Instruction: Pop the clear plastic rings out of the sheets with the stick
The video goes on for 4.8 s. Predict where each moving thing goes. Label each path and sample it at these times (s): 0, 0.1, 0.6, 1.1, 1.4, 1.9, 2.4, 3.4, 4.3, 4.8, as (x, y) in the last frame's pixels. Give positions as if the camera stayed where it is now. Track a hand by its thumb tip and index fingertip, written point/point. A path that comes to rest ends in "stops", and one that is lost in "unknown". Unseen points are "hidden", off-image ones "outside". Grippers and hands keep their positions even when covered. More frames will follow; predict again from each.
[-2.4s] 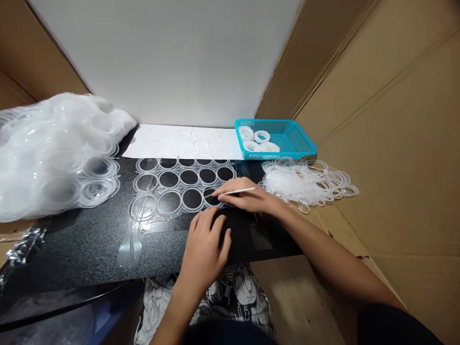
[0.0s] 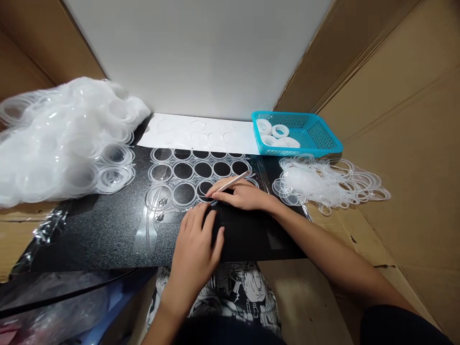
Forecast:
white flat stick: (231, 183) (233, 182) (232, 182) (227, 204) (210, 154) (203, 178) (205, 184) (184, 150) (180, 184) (180, 186)
left hand: (221, 228)/(220, 212) (219, 229)/(220, 212) (220, 229)/(220, 213) (220, 227)/(218, 211) (220, 227)/(218, 212) (207, 234)/(208, 219) (198, 235)/(197, 219) (198, 229)/(194, 213) (171, 237)/(171, 220) (173, 236)/(172, 220)
right hand: (213, 195)/(206, 199) (214, 197)/(207, 200) (213, 197)/(209, 200) (210, 190)/(201, 189) (207, 151)/(198, 151) (185, 190)/(178, 193) (187, 199)/(182, 203) (185, 149)/(177, 150) (161, 202)/(156, 205) (161, 203)/(158, 206)

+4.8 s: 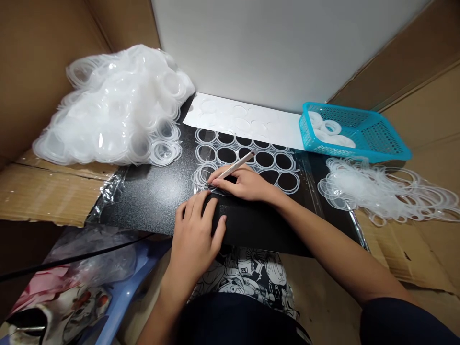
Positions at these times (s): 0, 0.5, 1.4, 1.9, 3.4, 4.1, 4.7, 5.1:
white flat stick: (233, 168) (235, 180) (220, 116) (302, 218) (312, 229) stops
bunch of clear plastic rings: hidden hidden hidden (253, 261) (244, 224) (242, 220) (244, 222) (247, 222)
left hand: (221, 216)/(220, 200) (222, 212)/(219, 195) (223, 212)/(218, 198) (222, 203)/(249, 198) (238, 208)/(245, 195) (232, 203)/(240, 190) (238, 206)/(242, 191) (240, 206)/(244, 191)
right hand: (214, 182)/(208, 185) (213, 186)/(206, 189) (213, 118)/(206, 121) (267, 243)/(245, 251) (288, 209)/(276, 205) stops

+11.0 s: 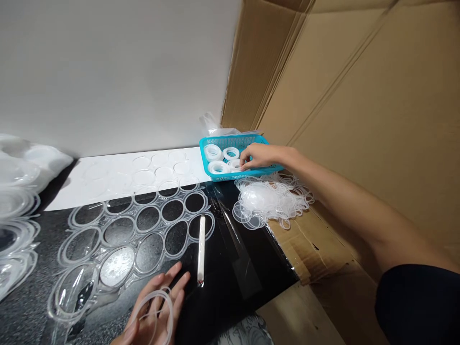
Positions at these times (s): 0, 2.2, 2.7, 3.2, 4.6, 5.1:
right hand: (242, 170)/(242, 171) (231, 161)/(229, 157) (236, 155)/(235, 153) (241, 161)/(239, 161) (247, 161)/(247, 163) (236, 163)/(246, 168)

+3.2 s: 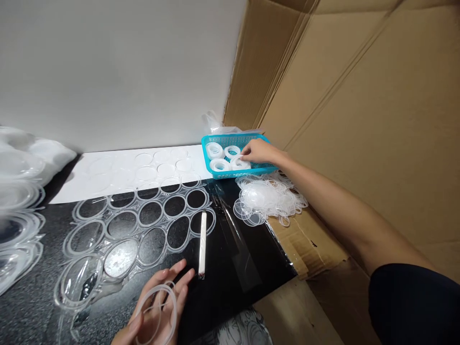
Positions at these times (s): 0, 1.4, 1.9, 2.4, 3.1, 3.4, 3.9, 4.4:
left hand: (148, 293)/(157, 271) (143, 293)/(158, 272) (149, 295)/(159, 272) (143, 299)/(158, 272) (152, 298)/(158, 275) (151, 296)/(158, 274) (154, 297)/(159, 277) (156, 298)/(159, 279)
right hand: (242, 159)/(240, 159) (248, 159)/(248, 161) (237, 161)/(247, 166) (232, 167)/(241, 168) (235, 171)/(242, 170) (231, 162)/(236, 161) (220, 168)/(226, 164) (220, 168)/(226, 165)

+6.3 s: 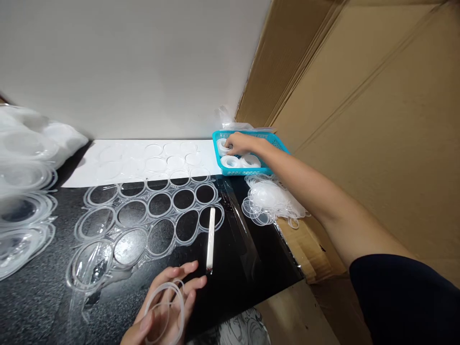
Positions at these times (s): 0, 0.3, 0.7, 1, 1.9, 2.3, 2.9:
bunch of clear plastic rings: (164, 312) (164, 312) (164, 310) (164, 307) (180, 300) (182, 294) (177, 295)
right hand: (229, 155)/(231, 155) (227, 156)/(230, 154) (228, 149)/(227, 148) (233, 148)/(226, 143) (198, 280)/(190, 283) (184, 273)/(180, 276) (178, 277)/(167, 285)

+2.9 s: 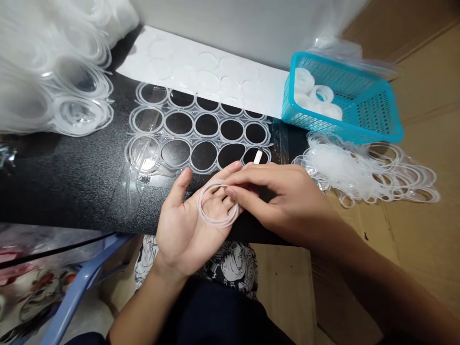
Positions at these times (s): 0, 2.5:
bunch of clear plastic rings: (218, 203) (347, 84)
left hand: (192, 167)/(231, 162) (247, 197)/(253, 195)
right hand: (229, 188)/(214, 191) (348, 71)/(333, 78)

